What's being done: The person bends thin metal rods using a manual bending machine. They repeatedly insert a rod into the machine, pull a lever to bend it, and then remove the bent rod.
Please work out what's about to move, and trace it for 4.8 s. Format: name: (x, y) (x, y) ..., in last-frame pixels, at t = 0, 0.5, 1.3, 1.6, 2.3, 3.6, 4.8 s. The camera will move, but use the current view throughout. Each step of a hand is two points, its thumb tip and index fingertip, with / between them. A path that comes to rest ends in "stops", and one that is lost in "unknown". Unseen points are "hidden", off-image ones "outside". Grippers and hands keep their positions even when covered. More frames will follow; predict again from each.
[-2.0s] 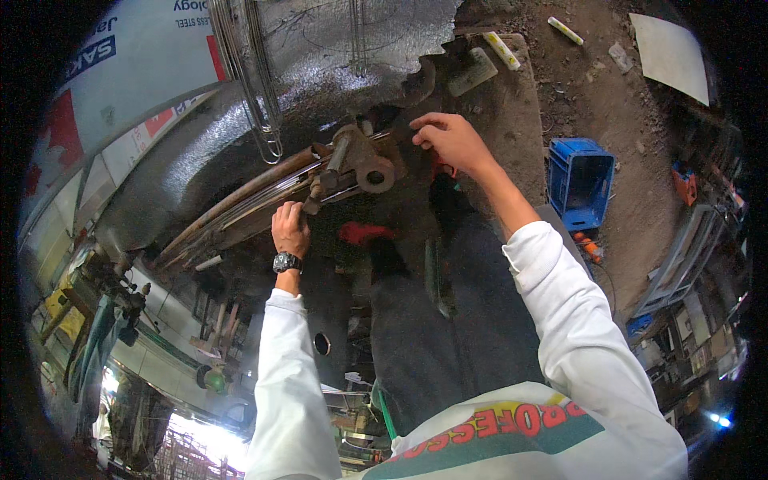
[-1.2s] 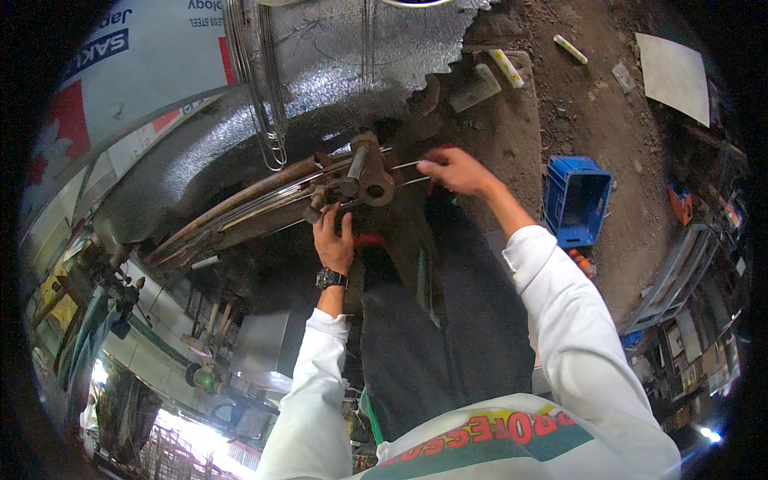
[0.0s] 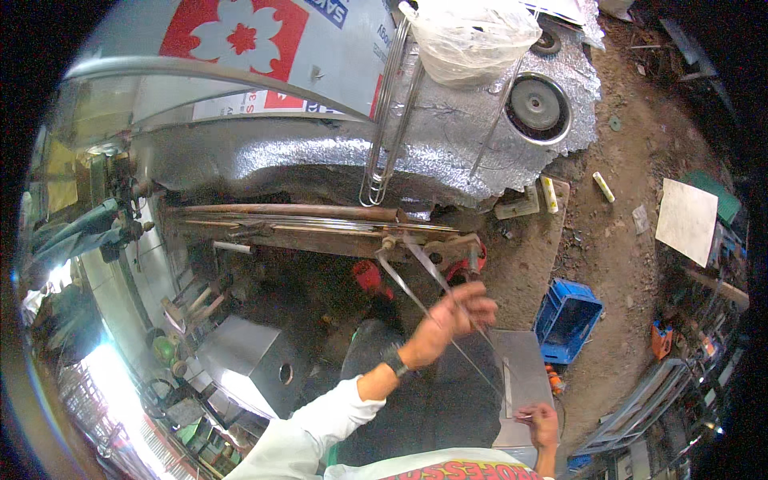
thin steel rod: (461, 330) (386, 178) hidden hidden hidden hidden hidden
thin steel rod: hidden hidden hidden (321, 210) (565, 293) (541, 335) (490, 321)
rusty bending lever with handle: (457, 250) (457, 250) (457, 250) (457, 250) (468, 244) (429, 234) (437, 227)
left hand: (456, 319)/(479, 285) (378, 177)/(397, 175) (307, 288)/(320, 286) (375, 319)/(382, 295) (468, 249)/(449, 244) (528, 304)/(535, 318) (425, 215)/(421, 219)
right hand: (535, 408)/(531, 408) (379, 294)/(375, 287) (443, 210)/(443, 194) (436, 214)/(434, 205) (665, 372)/(666, 372) (552, 359)/(550, 340) (516, 345)/(508, 332)

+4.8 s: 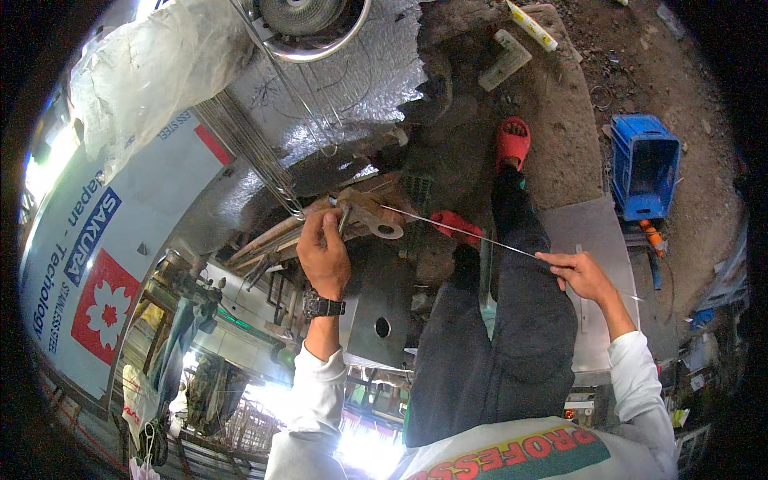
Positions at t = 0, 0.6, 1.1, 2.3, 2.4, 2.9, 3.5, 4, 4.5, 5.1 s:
thin steel rod: (510, 248) (517, 221) (530, 169) (528, 118) (524, 112) (523, 127) (520, 148) (382, 161) (407, 163) (377, 153)
rusty bending lever with handle: (358, 208) (359, 207) (361, 211) (348, 228) (348, 228) (348, 228) (348, 228) (348, 228) (348, 228) (386, 200)
left hand: (328, 214)/(336, 212) (330, 216)/(337, 213) (328, 210)/(334, 207) (362, 230)/(328, 229) (360, 228)/(325, 228) (343, 217)/(314, 227) (337, 214)/(308, 226) (324, 218)/(309, 224) (319, 218)/(310, 222) (311, 221)/(296, 226)
right hand: (552, 270)/(538, 256) (587, 237)/(560, 220) (577, 170)/(557, 163) (512, 148)/(508, 140) (497, 149)/(492, 141) (571, 138)/(562, 128) (469, 214)/(465, 194) (350, 236)/(362, 222) (356, 210)/(365, 233) (347, 186)/(383, 188)

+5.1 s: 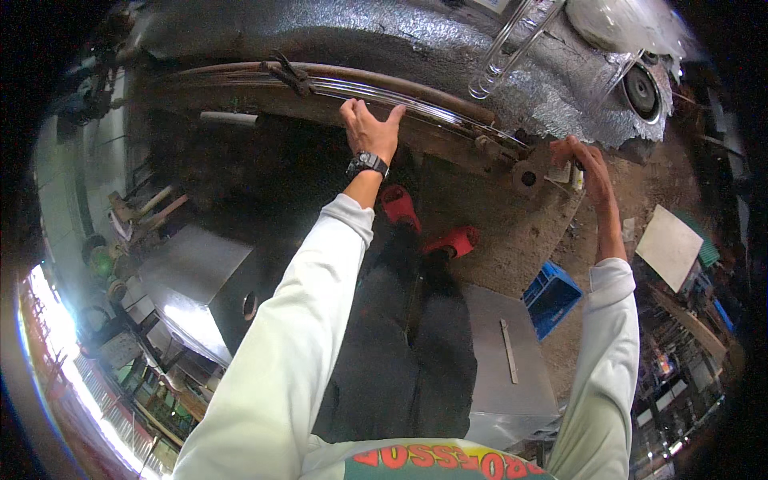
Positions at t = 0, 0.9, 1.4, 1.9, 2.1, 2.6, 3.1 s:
thin steel rod: (502, 134) (502, 134) (469, 205) (483, 167) (479, 164) (466, 157) (456, 159)
rusty bending lever with handle: (554, 166) (553, 182) (533, 214) (528, 213) (529, 220) (510, 207) (507, 208)
left hand: (406, 109)/(364, 97) (416, 124)/(412, 74) (439, 132)/(434, 84) (446, 136)/(439, 91) (443, 135)/(437, 92) (434, 135)/(429, 91) (430, 132)/(425, 90)
right hand: (570, 136)/(560, 158) (593, 193)/(576, 200) (572, 255)/(555, 250) (555, 261)/(542, 244) (552, 259)/(539, 241) (533, 256)/(520, 240) (541, 264)/(524, 246)

